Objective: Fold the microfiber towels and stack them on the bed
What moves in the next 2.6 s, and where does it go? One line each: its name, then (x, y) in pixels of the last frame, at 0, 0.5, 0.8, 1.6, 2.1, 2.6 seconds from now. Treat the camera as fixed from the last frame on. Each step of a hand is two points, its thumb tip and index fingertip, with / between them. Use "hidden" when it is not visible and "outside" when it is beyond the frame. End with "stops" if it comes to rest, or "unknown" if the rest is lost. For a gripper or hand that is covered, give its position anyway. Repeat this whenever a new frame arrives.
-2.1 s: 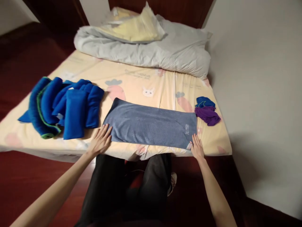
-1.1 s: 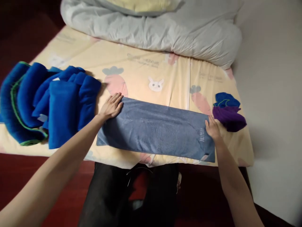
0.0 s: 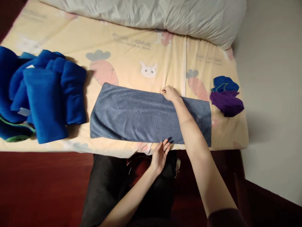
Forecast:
gray-blue microfiber towel: (150, 117) (151, 116) (151, 117) (151, 178) hidden hidden
left hand: (162, 142)/(163, 142) (159, 141)/(161, 138) (160, 145)/(161, 143) (78, 181)/(93, 174) unknown
right hand: (160, 93)/(161, 94) (160, 90)/(162, 91) (162, 85)/(162, 86) (238, 68)/(219, 70) unknown

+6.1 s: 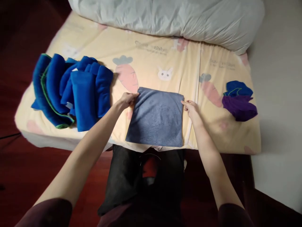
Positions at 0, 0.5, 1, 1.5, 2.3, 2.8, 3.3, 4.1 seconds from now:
gray-blue microfiber towel: (157, 118) (157, 117) (157, 116) (158, 112) (158, 112) (159, 116) stops
left hand: (140, 95)/(133, 96) (141, 87)/(138, 89) (143, 87)/(141, 86) (145, 80)/(142, 79) (146, 114)/(144, 103) (137, 141)/(135, 130) (129, 141)/(132, 134) (130, 139)/(135, 131)
right hand: (179, 100)/(187, 102) (180, 94)/(187, 95) (179, 92)/(182, 92) (177, 90)/(179, 89) (170, 114)/(172, 106) (174, 142)/(178, 132) (181, 144)/(184, 136) (181, 144)/(181, 136)

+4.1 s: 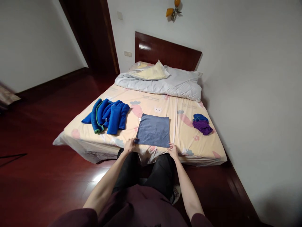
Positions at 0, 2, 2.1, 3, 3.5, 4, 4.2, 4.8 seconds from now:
left hand: (134, 145)/(138, 140) (135, 137)/(134, 140) (135, 137)/(134, 140) (138, 145)/(142, 138) (137, 141)/(142, 139) (137, 138)/(138, 137) stops
right hand: (168, 149)/(168, 144) (167, 141)/(167, 145) unknown

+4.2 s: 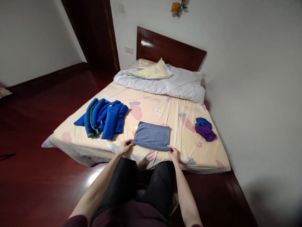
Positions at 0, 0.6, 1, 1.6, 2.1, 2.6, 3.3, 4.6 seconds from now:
gray-blue microfiber towel: (152, 136) (152, 137) (152, 137) (152, 138) (152, 138) (152, 138) (152, 137) (151, 143)

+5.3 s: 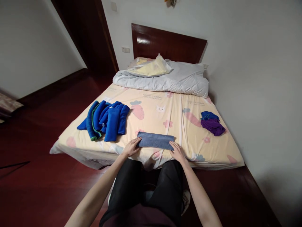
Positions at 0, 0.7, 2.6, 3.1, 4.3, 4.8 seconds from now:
gray-blue microfiber towel: (156, 141) (155, 141) (154, 140) (128, 125) (120, 119) (118, 119)
left hand: (139, 148)/(143, 139) (138, 140)/(138, 137) (153, 131)/(153, 127) (140, 141)/(134, 130) (132, 135)/(129, 130) (132, 136)/(119, 128)
right hand: (171, 150)/(168, 142) (172, 144)/(172, 143) (153, 137)/(154, 126) (125, 123)/(132, 120) (113, 121)/(121, 117) (116, 123)/(129, 111)

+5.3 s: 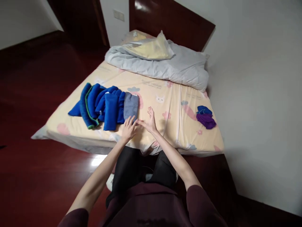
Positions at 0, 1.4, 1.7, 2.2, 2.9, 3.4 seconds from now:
purple microfiber towel: (206, 121) (200, 127) (193, 137) (191, 163) (209, 167) (189, 124)
left hand: (138, 128)/(138, 121) (135, 113)/(137, 110) (174, 136)/(177, 128) (201, 154)/(196, 147) (249, 140)/(235, 125) (194, 62)/(193, 69)
right hand: (136, 120)/(149, 107) (200, 133)/(195, 132) (191, 137)/(186, 137) (214, 141)/(211, 143) (240, 118)/(233, 112) (202, 114)/(202, 112)

